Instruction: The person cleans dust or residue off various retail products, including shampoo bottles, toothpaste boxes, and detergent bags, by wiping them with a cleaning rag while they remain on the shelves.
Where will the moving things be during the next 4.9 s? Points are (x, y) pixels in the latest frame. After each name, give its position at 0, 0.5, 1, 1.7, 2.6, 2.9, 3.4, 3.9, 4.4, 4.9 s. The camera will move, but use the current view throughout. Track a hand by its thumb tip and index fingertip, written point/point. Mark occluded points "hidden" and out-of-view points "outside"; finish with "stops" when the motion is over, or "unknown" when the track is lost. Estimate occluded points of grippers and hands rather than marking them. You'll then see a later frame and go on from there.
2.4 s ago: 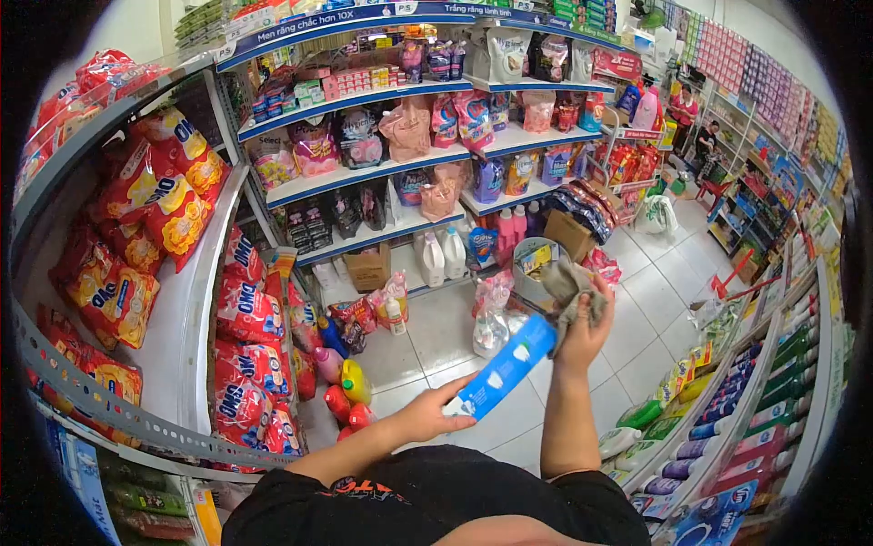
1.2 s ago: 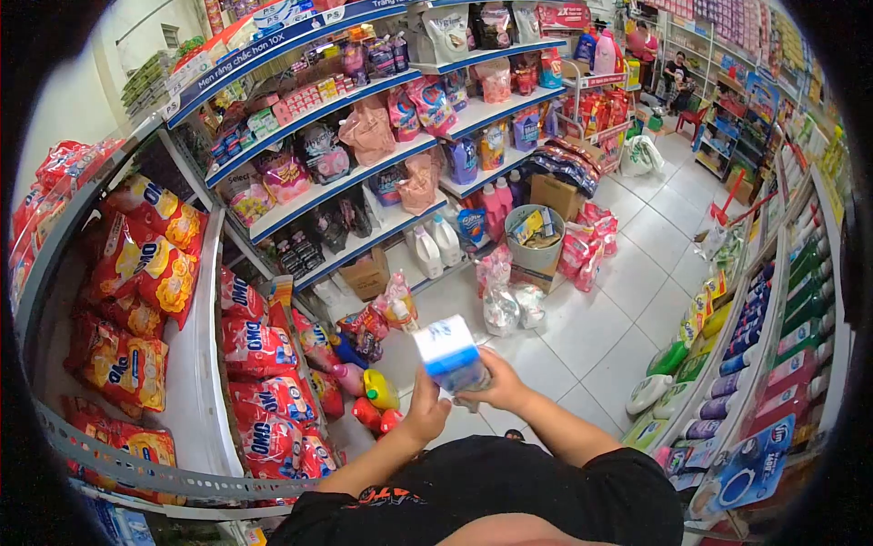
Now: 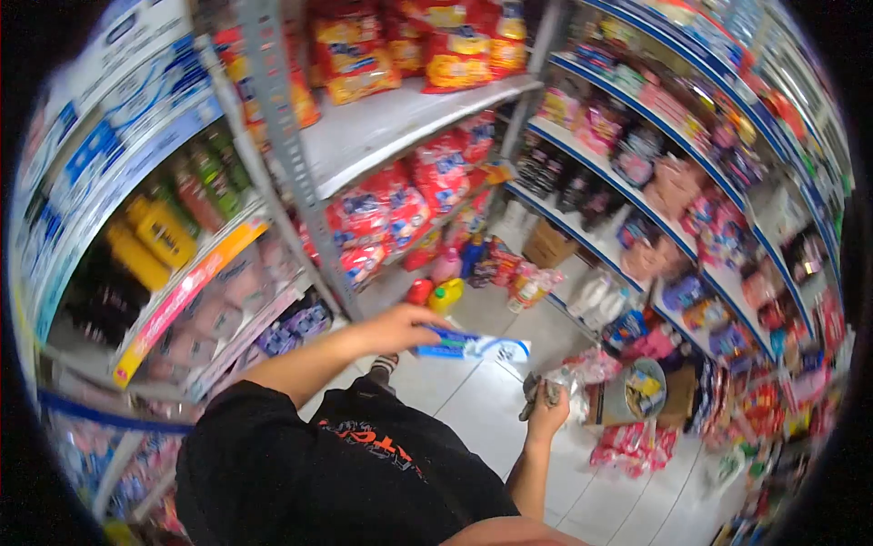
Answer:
gray cleaning rag: (537, 394) (496, 357) (424, 310) (393, 312) (401, 327) (411, 339) (502, 344) (575, 398) (554, 431) (592, 449)
blue and white P/S toothpaste box: (471, 347) (38, 227) hidden (76, 133) (64, 148) (64, 148) hidden hidden hidden hidden
blue and white P/S toothpaste box: hidden (147, 72) (147, 72) (147, 72) (154, 67) (158, 75) (193, 71) (554, 378) (607, 408) (571, 420)
left hand: (437, 342)/(449, 330) (66, 266)/(58, 230) unknown
right hand: (544, 383)/(544, 389) (505, 341)/(507, 341) (426, 295)/(432, 294) (394, 297)/(399, 298) (405, 315)/(410, 315) (411, 328)/(416, 328) (515, 346)/(522, 333) (571, 393)/(596, 382) (557, 425)/(581, 422) (591, 434)/(590, 429)

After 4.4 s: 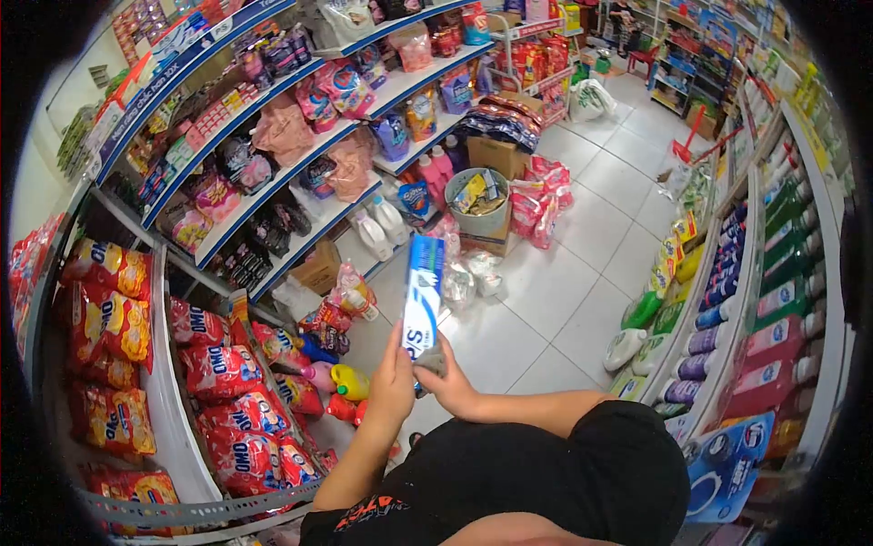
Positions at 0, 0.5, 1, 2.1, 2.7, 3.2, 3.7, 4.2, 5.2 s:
gray cleaning rag: (431, 362) (458, 325) (511, 316) (383, 375) (406, 381) (384, 388) hidden hidden (414, 378)
blue and white P/S toothpaste box: (423, 298) (429, 336) (465, 364) (394, 396) (407, 408) (399, 410) (376, 405) (361, 417) (405, 337)
left hand: (405, 352)/(396, 323) (390, 375)/(399, 354) (412, 398)/(428, 375) (370, 416)/(377, 397) (407, 412)/(398, 403) (391, 421)/(390, 407) (371, 421)/(335, 381) (365, 431)/(336, 385) (393, 408)/(372, 369)
right hand: (419, 363)/(433, 326) (438, 327)/(437, 324) (509, 327)/(491, 312) (383, 391)/(372, 372) (406, 378)/(408, 375) (388, 388)/(388, 381) (368, 391)/(372, 386) (360, 401)/(361, 396) (405, 345)/(395, 338)

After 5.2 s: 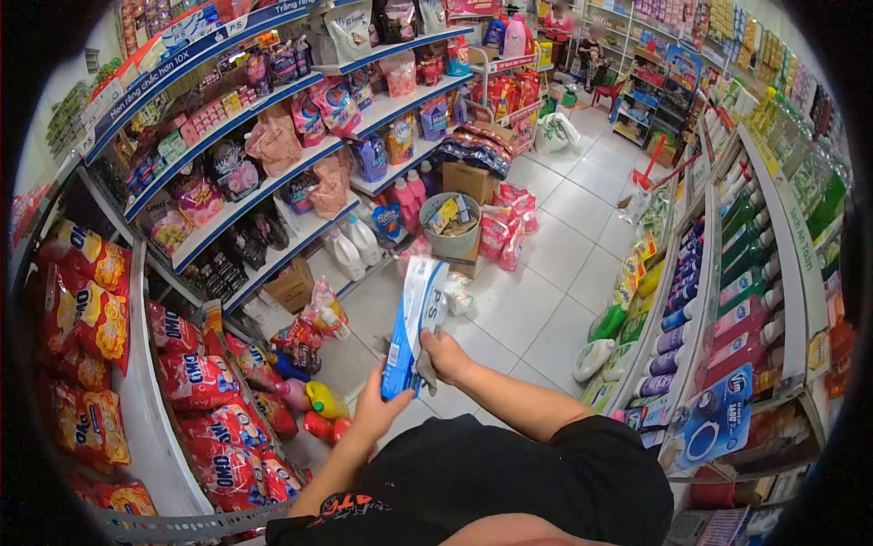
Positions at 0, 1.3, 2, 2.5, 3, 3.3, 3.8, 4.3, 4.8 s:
gray cleaning rag: (427, 363) (418, 354) (436, 316) (473, 311) (458, 341) (401, 366) (451, 329) (446, 379) (468, 316)
blue and white P/S toothpaste box: (413, 328) (415, 347) (420, 381) (428, 389) (413, 391) (429, 360) (425, 337) (388, 387) (425, 381)
left hand: (407, 395)/(383, 359) (403, 408)/(408, 378) (414, 422)/(415, 386) (387, 450)/(388, 404) (343, 415)/(381, 406) (392, 409)/(406, 383) (407, 394)/(407, 371) (326, 382)/(312, 353) (394, 411)/(389, 389)
right hand: (421, 329)/(406, 327) (415, 381)/(401, 366) (431, 329)/(434, 323) (481, 288)/(468, 300) (455, 322)/(448, 338) (433, 348)/(408, 348) (446, 335)/(430, 329) (447, 400)/(419, 377) (457, 320)/(459, 302)

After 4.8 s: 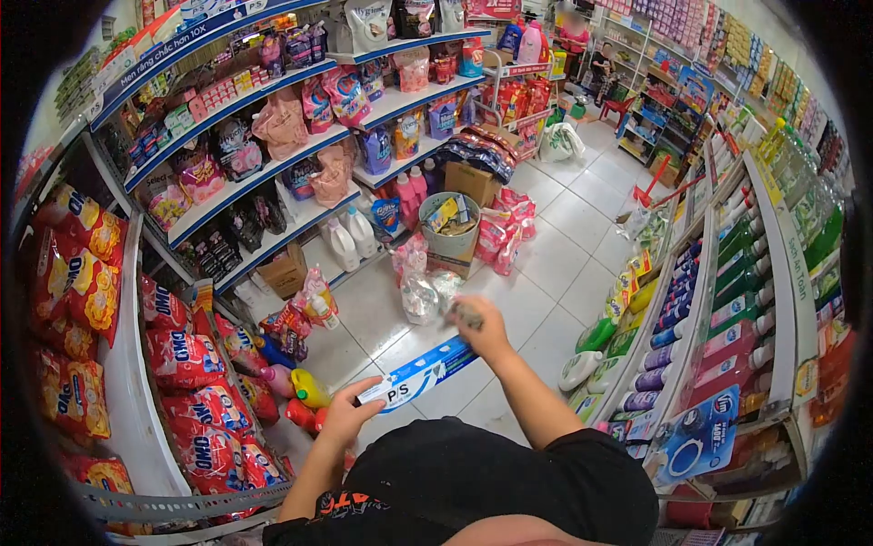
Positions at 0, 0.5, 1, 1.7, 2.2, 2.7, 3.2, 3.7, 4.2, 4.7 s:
gray cleaning rag: (464, 315) (446, 341) (490, 367) (417, 379) (416, 431) (416, 479) (430, 442) (445, 403) (439, 438) (417, 437)
blue and white P/S toothpaste box: (416, 377) (414, 376) (364, 427) (350, 495) outside hidden hidden hidden hidden hidden
left hand: (382, 405)/(379, 383) (405, 402)/(396, 376) (360, 438)/(359, 444) (360, 524)/(354, 510) unknown
right hand: (452, 318)/(457, 300) (438, 346)/(448, 337) (482, 362)/(487, 357) (407, 380)/(410, 374) (438, 466)/(436, 457) (405, 482)/(401, 470) (487, 433)/(487, 424) (438, 402)/(440, 394) (434, 440)/(435, 432) (408, 438)/(407, 429)

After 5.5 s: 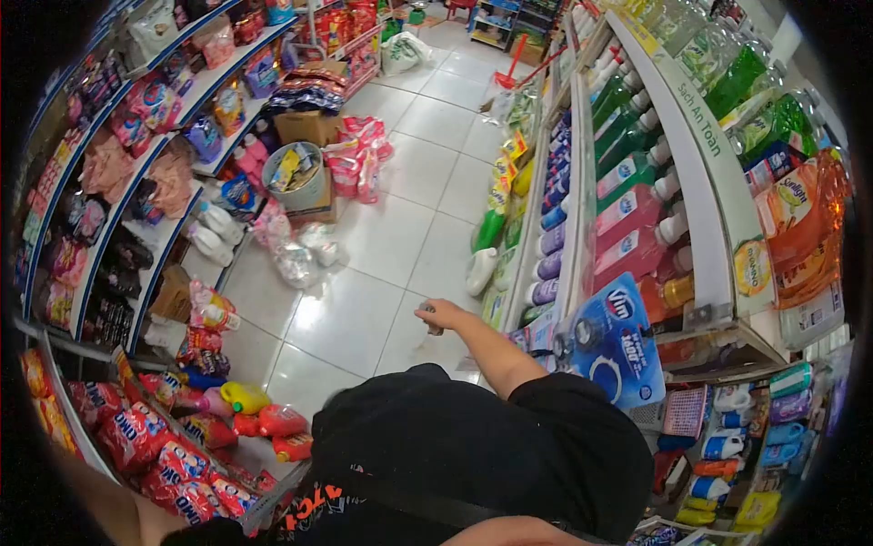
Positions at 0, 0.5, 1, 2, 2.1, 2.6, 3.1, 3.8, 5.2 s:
gray cleaning rag: (432, 319) (469, 275) (509, 216) (619, 54) (620, 59) (613, 46) (535, 8) (474, 22) (509, 51)
white Sunlight spray bottle with red trigger: hidden (602, 76) (602, 76) (602, 76) (602, 76) (594, 61) (511, 25) (465, 47) (492, 64)
right hand: (417, 315)/(424, 314) (468, 265)/(466, 273) (519, 211)/(529, 212) (611, 53)/(621, 49) (613, 55)/(625, 59) (605, 50)/(610, 49) (539, 2)/(542, 3) (466, 22)/(468, 22) (505, 52)/(504, 50)

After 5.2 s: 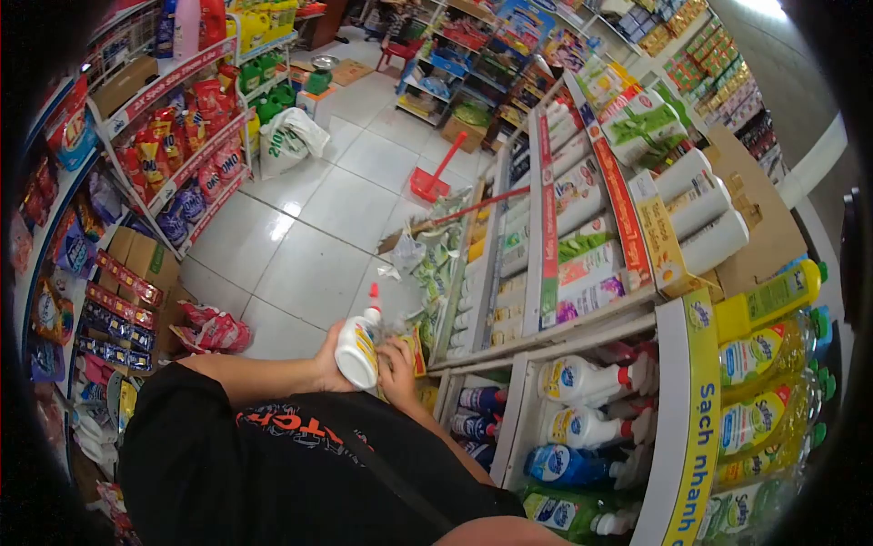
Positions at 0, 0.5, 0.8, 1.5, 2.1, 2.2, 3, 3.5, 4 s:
gray cleaning rag: (393, 352) (418, 337) (423, 331) (423, 331) (444, 319) (432, 333) (385, 317) (344, 313) (372, 293)
white Sunlight spray bottle with red trigger: (360, 344) (391, 362) (386, 357) (382, 293) (376, 318) (376, 311) (331, 292) (309, 260) (295, 258)
left hand: (338, 318)/(380, 337) (383, 352)/(387, 364) (386, 373)/(380, 332) (377, 328)/(375, 271) (363, 344)/(358, 291) (362, 340)/(357, 290) (326, 295)/(371, 288) (299, 263)/(372, 270) (286, 259)/(340, 246)
right hand: (381, 359)/(379, 350) (405, 332)/(419, 324) (407, 332)/(419, 321) (424, 333)/(411, 317) (442, 319)/(442, 298) (432, 327)/(439, 305) (367, 345)/(399, 308) (322, 362)/(346, 318) (349, 326)/(364, 294)

